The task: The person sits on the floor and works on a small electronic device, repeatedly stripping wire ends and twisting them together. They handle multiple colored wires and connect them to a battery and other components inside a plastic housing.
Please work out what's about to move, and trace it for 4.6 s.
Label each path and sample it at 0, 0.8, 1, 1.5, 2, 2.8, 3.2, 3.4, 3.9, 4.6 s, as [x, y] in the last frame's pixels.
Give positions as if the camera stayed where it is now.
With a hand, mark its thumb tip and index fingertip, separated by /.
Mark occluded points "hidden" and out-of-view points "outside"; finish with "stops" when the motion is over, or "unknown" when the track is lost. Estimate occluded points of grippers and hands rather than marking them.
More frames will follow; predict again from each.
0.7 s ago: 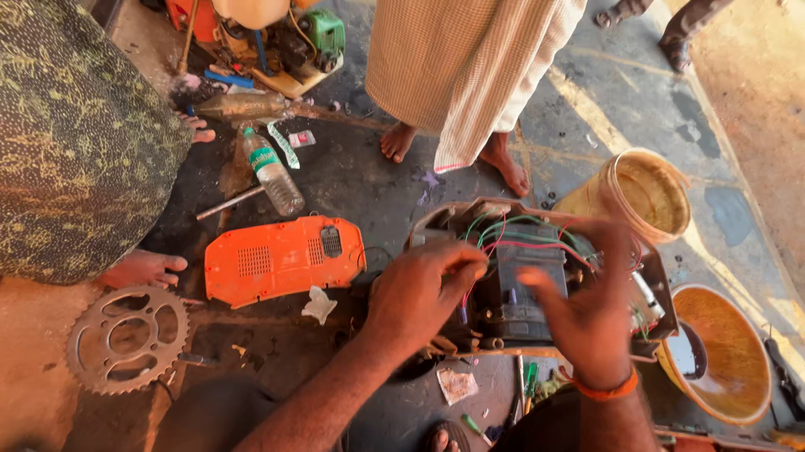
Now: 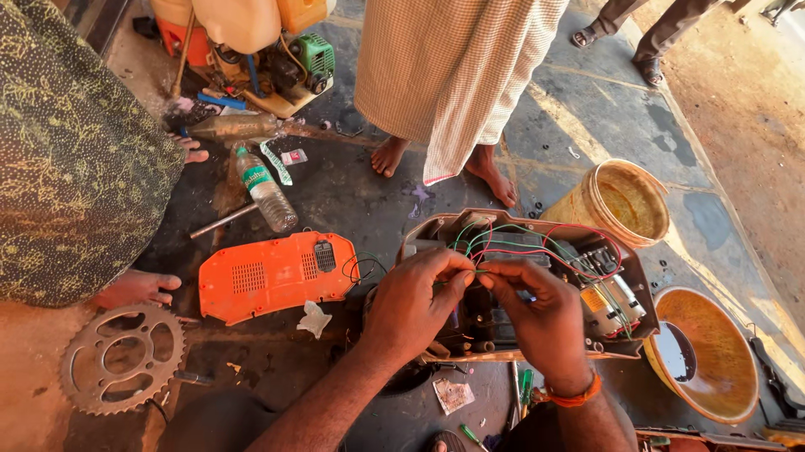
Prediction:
bunch of green and red wires: [491, 245] [483, 245] [478, 243] [477, 245] [475, 247] [465, 248] [478, 243] [479, 241] [488, 238] [503, 238]
short black wire: [478, 279] [470, 296] [470, 295] [487, 304] [475, 300] [475, 300] [475, 300] [475, 300] hidden hidden
left hand: [469, 279]/[466, 271] [464, 261]/[461, 256] [452, 248]/[449, 243] [448, 253]/[444, 245] [441, 254]/[439, 247] [456, 252]/[449, 246] [451, 251]/[448, 245] [450, 251]/[447, 245] [471, 253]/[470, 247] [492, 259]/[493, 250]
right hand: [486, 284]/[487, 269] [495, 304]/[494, 295] [502, 314]/[500, 303] [510, 338]/[515, 322] [499, 357]/[506, 331] [490, 258]/[478, 246] [527, 235]/[516, 223] [529, 238]/[514, 220] [484, 261]/[480, 241] [487, 280]/[487, 269]

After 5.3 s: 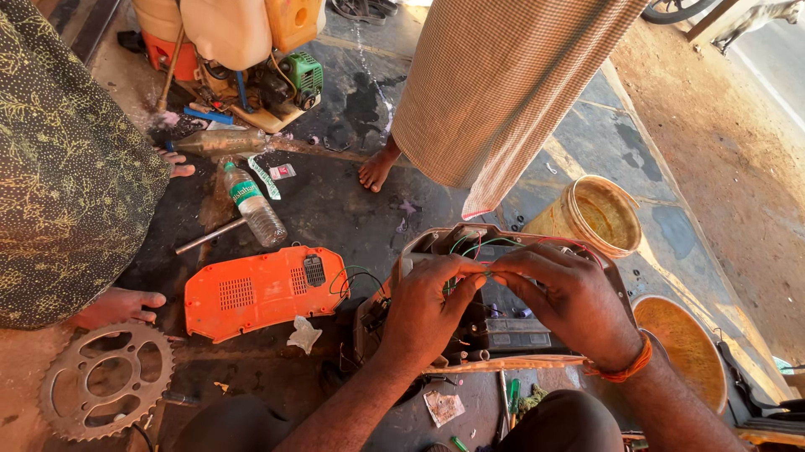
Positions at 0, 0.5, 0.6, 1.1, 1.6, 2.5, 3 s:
bunch of green and red wires: [485, 255] [484, 255] [484, 256] [482, 255] [481, 253] [498, 241] [475, 263]
left hand: [483, 280]/[478, 269] [481, 283]/[478, 270] [484, 286]/[480, 271] [486, 288]/[480, 275] [485, 286]/[476, 273] [532, 281]/[525, 267] [380, 306]/[373, 276]
right hand: [500, 281]/[494, 259] [500, 281]/[498, 265] [500, 284]/[500, 268] [499, 287]/[498, 270] [497, 286]/[495, 268] [558, 273]/[555, 255] [528, 257]/[529, 244]

